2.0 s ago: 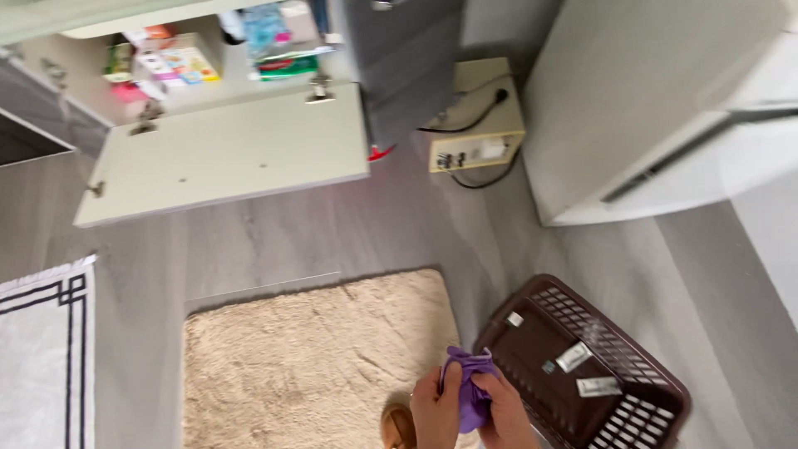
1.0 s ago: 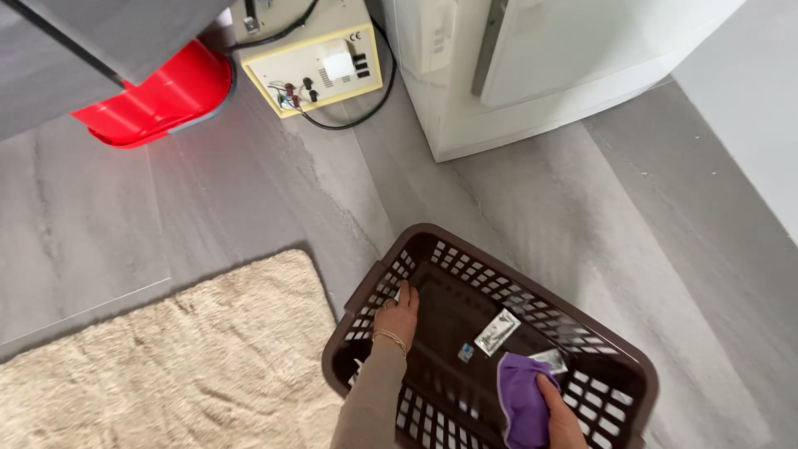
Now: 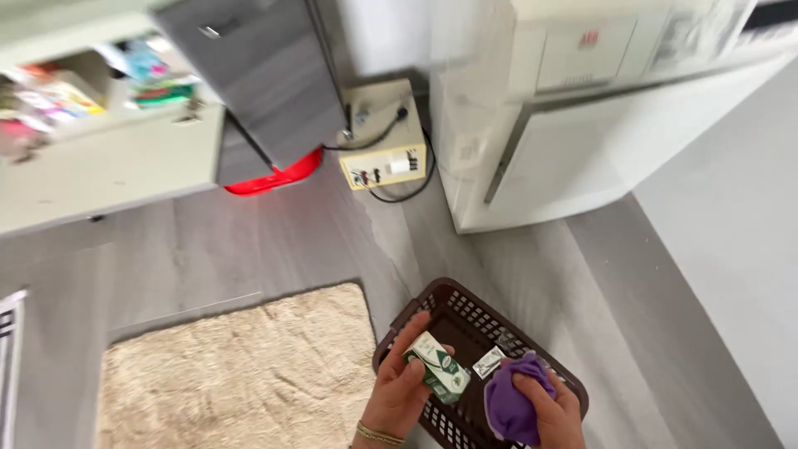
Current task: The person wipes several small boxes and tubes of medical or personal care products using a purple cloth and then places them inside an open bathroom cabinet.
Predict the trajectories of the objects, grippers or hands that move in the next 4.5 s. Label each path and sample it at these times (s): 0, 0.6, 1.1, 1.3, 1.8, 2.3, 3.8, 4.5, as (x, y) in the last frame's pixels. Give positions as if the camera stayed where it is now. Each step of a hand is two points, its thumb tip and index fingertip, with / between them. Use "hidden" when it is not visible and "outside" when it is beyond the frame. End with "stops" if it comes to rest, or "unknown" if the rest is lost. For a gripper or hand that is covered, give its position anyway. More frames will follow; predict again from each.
purple cloth: (514, 399) outside outside outside hidden hidden hidden hidden
small green and white box: (438, 367) outside outside outside outside outside outside outside
left hand: (422, 360)/(426, 316) outside/(393, 429) outside/(105, 440) outside outside outside outside outside
right hand: (514, 373)/(509, 362) (470, 401)/(447, 398) outside/(245, 352) outside unknown

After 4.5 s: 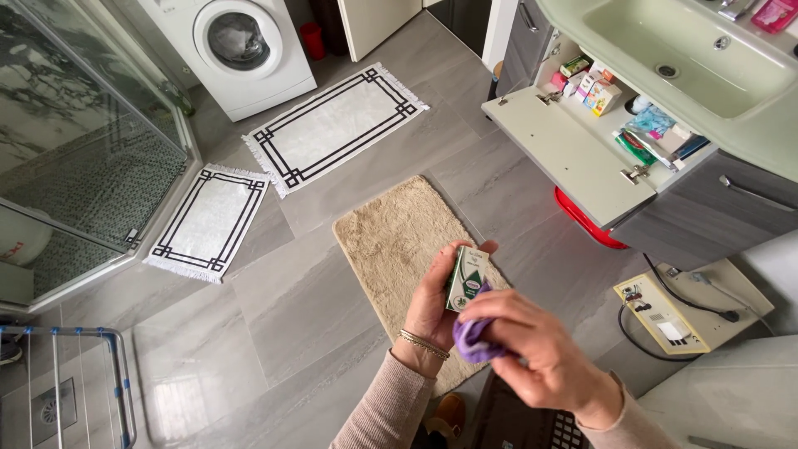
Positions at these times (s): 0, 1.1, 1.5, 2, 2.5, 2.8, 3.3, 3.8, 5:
purple cloth: (476, 334) (494, 295) (487, 303) (483, 305) (477, 307) (488, 274) (503, 252) (493, 291) (475, 261)
small green and white box: (468, 279) (466, 266) (460, 265) (459, 262) (455, 262) (462, 265) (467, 268) (472, 266) (458, 280)
left hand: (453, 252)/(467, 249) (450, 230)/(473, 236) (440, 228)/(464, 235) (445, 231)/(459, 234) (430, 228)/(457, 236) (446, 229)/(468, 241) (434, 225)/(477, 239) (454, 230)/(466, 225) (455, 239)/(471, 246)
right hand: (486, 353)/(469, 346) (485, 288)/(488, 267) (477, 295)/(477, 278) (471, 304)/(475, 285) (466, 308)/(465, 295) (476, 272)/(477, 260) (493, 246)/(496, 230) (498, 262)/(502, 247) (465, 265)/(463, 247)

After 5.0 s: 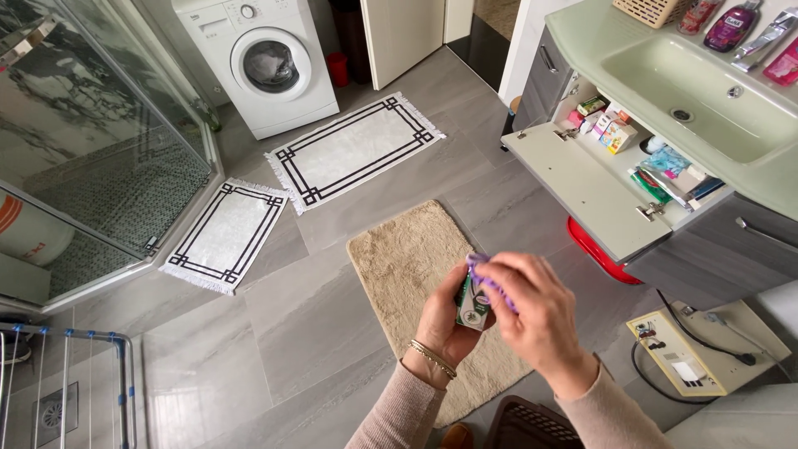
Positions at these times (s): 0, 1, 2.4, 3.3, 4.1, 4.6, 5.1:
purple cloth: (491, 282) (495, 277) (539, 322) (541, 303) (529, 329) (533, 326) (533, 324)
small green and white box: (473, 301) (480, 295) (480, 272) (514, 277) (501, 280) (504, 285) (508, 279)
left hand: (470, 260)/(486, 268) (469, 256)/(496, 255) (463, 244)/(487, 240) (504, 244)/(525, 251) (485, 246)/(500, 250) (491, 250)/(511, 253) (494, 245)/(515, 247)
right hand: (482, 285)/(480, 267) (494, 287)/(479, 274) (528, 325)/(517, 314) (538, 286)/(539, 267) (516, 315)/(508, 299) (522, 314)/(514, 299) (522, 311)/(516, 296)

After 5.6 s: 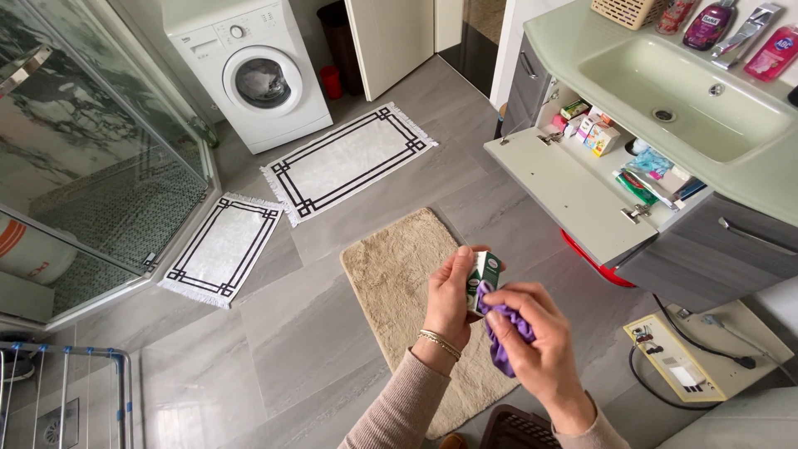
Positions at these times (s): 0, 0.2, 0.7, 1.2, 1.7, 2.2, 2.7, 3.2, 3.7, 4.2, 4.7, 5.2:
purple cloth: (504, 329) (519, 301) (520, 304) (524, 337) (516, 290) (506, 300) (510, 322) (546, 319) (540, 309) (503, 292) (511, 293) (505, 284)
left hand: (467, 248)/(487, 250) (479, 253)/(499, 256) (481, 249)/(503, 254) (459, 245)/(476, 252) (483, 262)/(494, 271) (483, 258)/(489, 267) (480, 259)/(488, 264) (507, 290)/(485, 265) (512, 295)/(497, 257) (494, 289)/(494, 267) (507, 294)/(500, 266) (512, 294)/(505, 284)
right hand: (493, 319)/(489, 302) (509, 284)/(507, 268) (512, 288)/(510, 269) (513, 326)/(516, 308) (508, 291)/(508, 274) (494, 303)/(494, 283) (498, 321)/(492, 307) (543, 298)/(541, 285) (535, 287)/(534, 273) (497, 291)/(486, 282) (502, 289)/(493, 283) (504, 284)/(490, 275)

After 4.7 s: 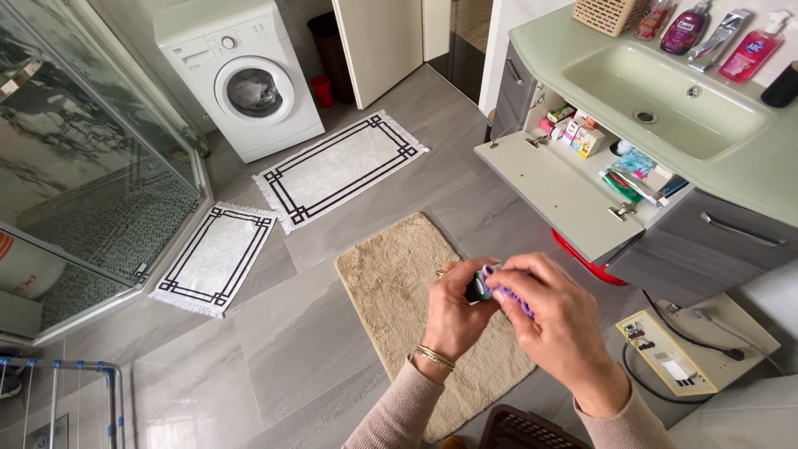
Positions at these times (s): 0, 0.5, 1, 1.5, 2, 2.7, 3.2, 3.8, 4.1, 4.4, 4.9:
purple cloth: (507, 292) (502, 283) (507, 298) (512, 283) (556, 289) (518, 275) (485, 260) (474, 171) (457, 182) (484, 192) (526, 185)
small green and white box: (480, 286) (485, 290) (483, 281) (490, 288) (485, 276) (476, 263) (476, 220) (441, 147) (431, 138) (464, 136) (528, 127)
left hand: (504, 293)/(497, 266) (509, 293)/(502, 284) (499, 295)/(494, 263) (514, 296)/(505, 275) (511, 297)/(500, 266) (481, 252)/(487, 252) (439, 210)/(487, 210) (441, 153)/(458, 169) (423, 146)/(458, 156) (465, 147)/(471, 158) (531, 182)/(527, 177)
right hand: (499, 288)/(490, 282) (501, 283)/(487, 274) (502, 297)/(488, 291) (506, 284)/(496, 272) (543, 286)/(536, 276) (509, 269)/(509, 244) (479, 258)/(472, 245) (471, 157)/(470, 149) (445, 180)/(443, 177) (459, 180)/(465, 171) (526, 163)/(528, 161)

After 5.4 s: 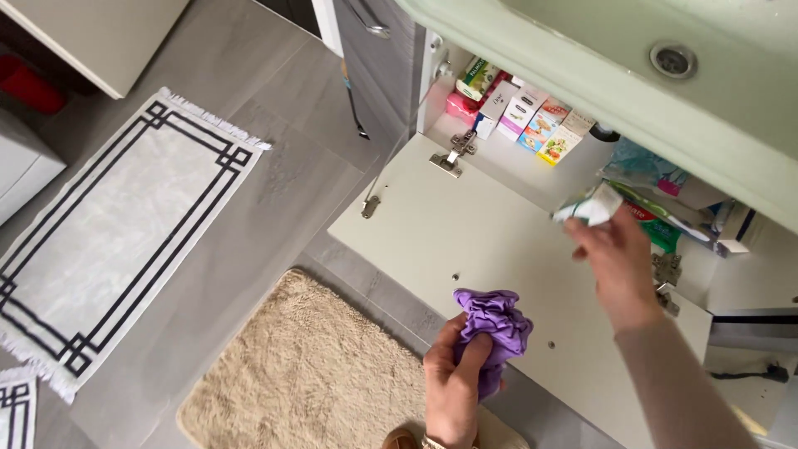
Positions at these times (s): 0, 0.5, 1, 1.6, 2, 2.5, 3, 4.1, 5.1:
purple cloth: (491, 332) (469, 305) (456, 301) (457, 307) (457, 309) (463, 312) (473, 314) (479, 322) (468, 325)
small green and white box: (589, 207) (560, 164) (506, 142) (490, 136) stops
orange box: (550, 96) (550, 96) (550, 96) (550, 96) (550, 96) (566, 73) (594, 109) (590, 126) (612, 126)
left hand: (486, 337)/(488, 315) (459, 310)/(458, 296) (445, 305)/(448, 290) (444, 313)/(446, 296) (445, 316)/(446, 297) (449, 318)/(452, 300) (458, 319)/(463, 300) (464, 327)/(465, 306) (455, 329)/(458, 310)
right hand: (569, 223)/(582, 201) (556, 177)/(567, 162) (505, 151)/(520, 138) (535, 125)/(543, 93) (558, 131)/(580, 96) (562, 68)/(573, 85) (599, 97)/(597, 95) (593, 116)/(609, 97) (529, 118)/(519, 84)

